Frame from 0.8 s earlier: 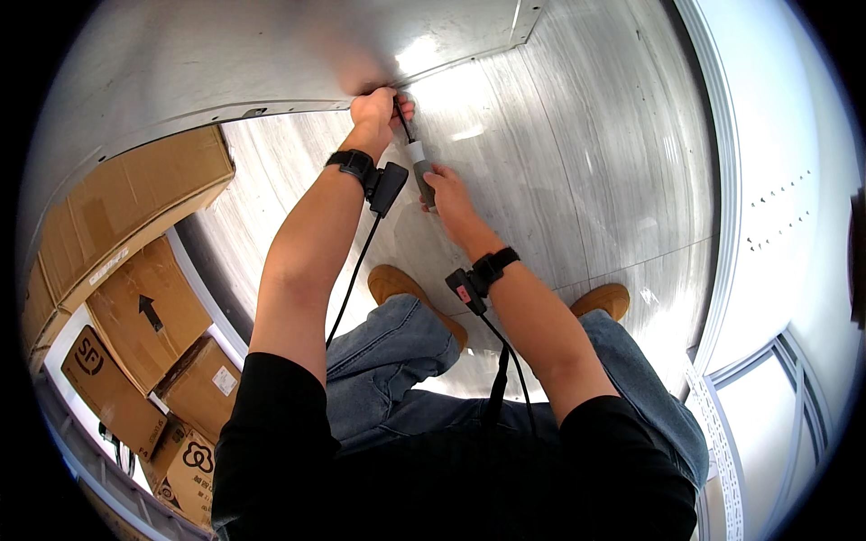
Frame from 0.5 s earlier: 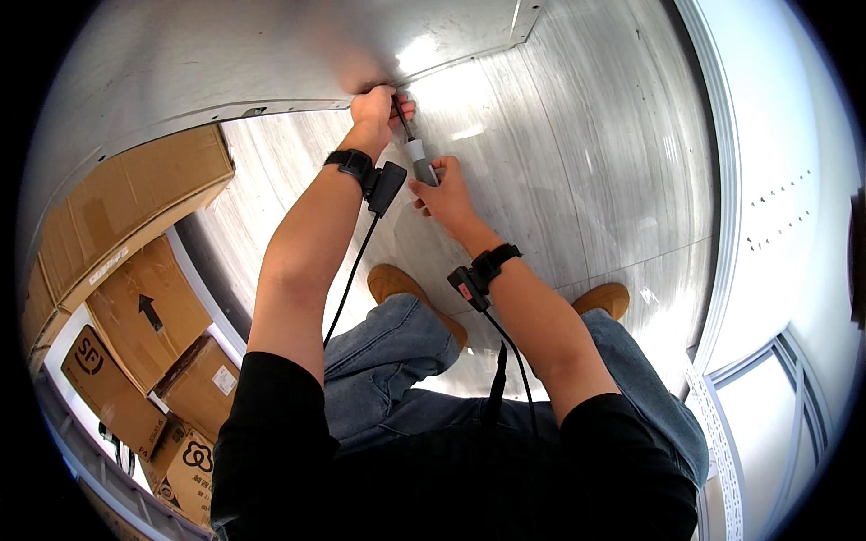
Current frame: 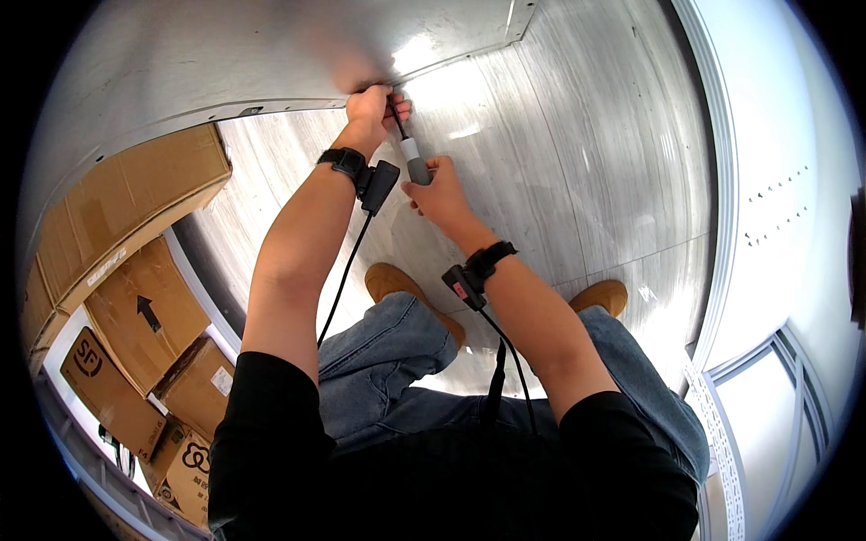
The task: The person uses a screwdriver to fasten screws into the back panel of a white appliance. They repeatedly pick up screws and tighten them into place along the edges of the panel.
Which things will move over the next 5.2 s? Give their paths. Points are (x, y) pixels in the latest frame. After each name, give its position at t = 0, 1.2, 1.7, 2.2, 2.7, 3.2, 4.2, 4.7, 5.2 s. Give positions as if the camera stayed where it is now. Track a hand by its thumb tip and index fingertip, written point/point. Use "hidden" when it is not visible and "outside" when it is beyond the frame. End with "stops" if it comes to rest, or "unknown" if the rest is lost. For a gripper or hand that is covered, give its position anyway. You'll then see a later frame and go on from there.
gray-handled screwdriver: (411, 151) hidden hidden hidden hidden hidden hidden (823, 240) (781, 195)
gray metal panel with round vent: (277, 54) (291, 49) (293, 54) (366, 8) outside hidden hidden (832, 134) (785, 95)
left hand: (389, 88)/(394, 91) (380, 82)/(389, 84) (377, 79)/(382, 81) (415, 87)/(422, 94) (548, 100)/(549, 105) (617, 127)/(618, 135) (749, 80)/(755, 87) (714, 14)/(720, 23) outside

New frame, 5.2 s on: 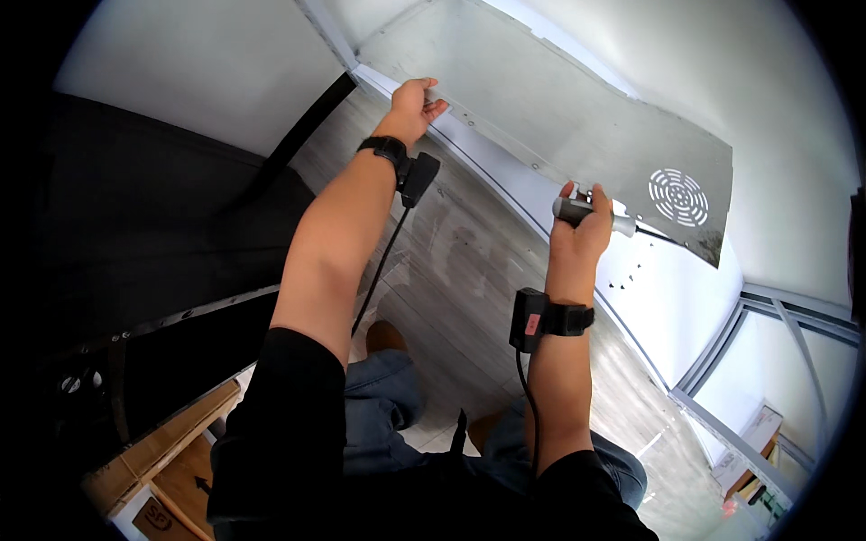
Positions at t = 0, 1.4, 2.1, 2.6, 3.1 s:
gray-handled screwdriver: (608, 220) (584, 230) (640, 309) (635, 310) (631, 312)
gray metal panel with round vent: (555, 119) (570, 136) stops
left hand: (429, 80)/(436, 83) (536, 233)/(541, 233) (594, 271)/(596, 267) (589, 269)/(591, 262) (587, 270)/(590, 263)
right hand: (597, 187)/(601, 194) (576, 214)/(580, 207) (633, 295)/(630, 287) (626, 296)/(623, 291) (624, 297)/(622, 293)

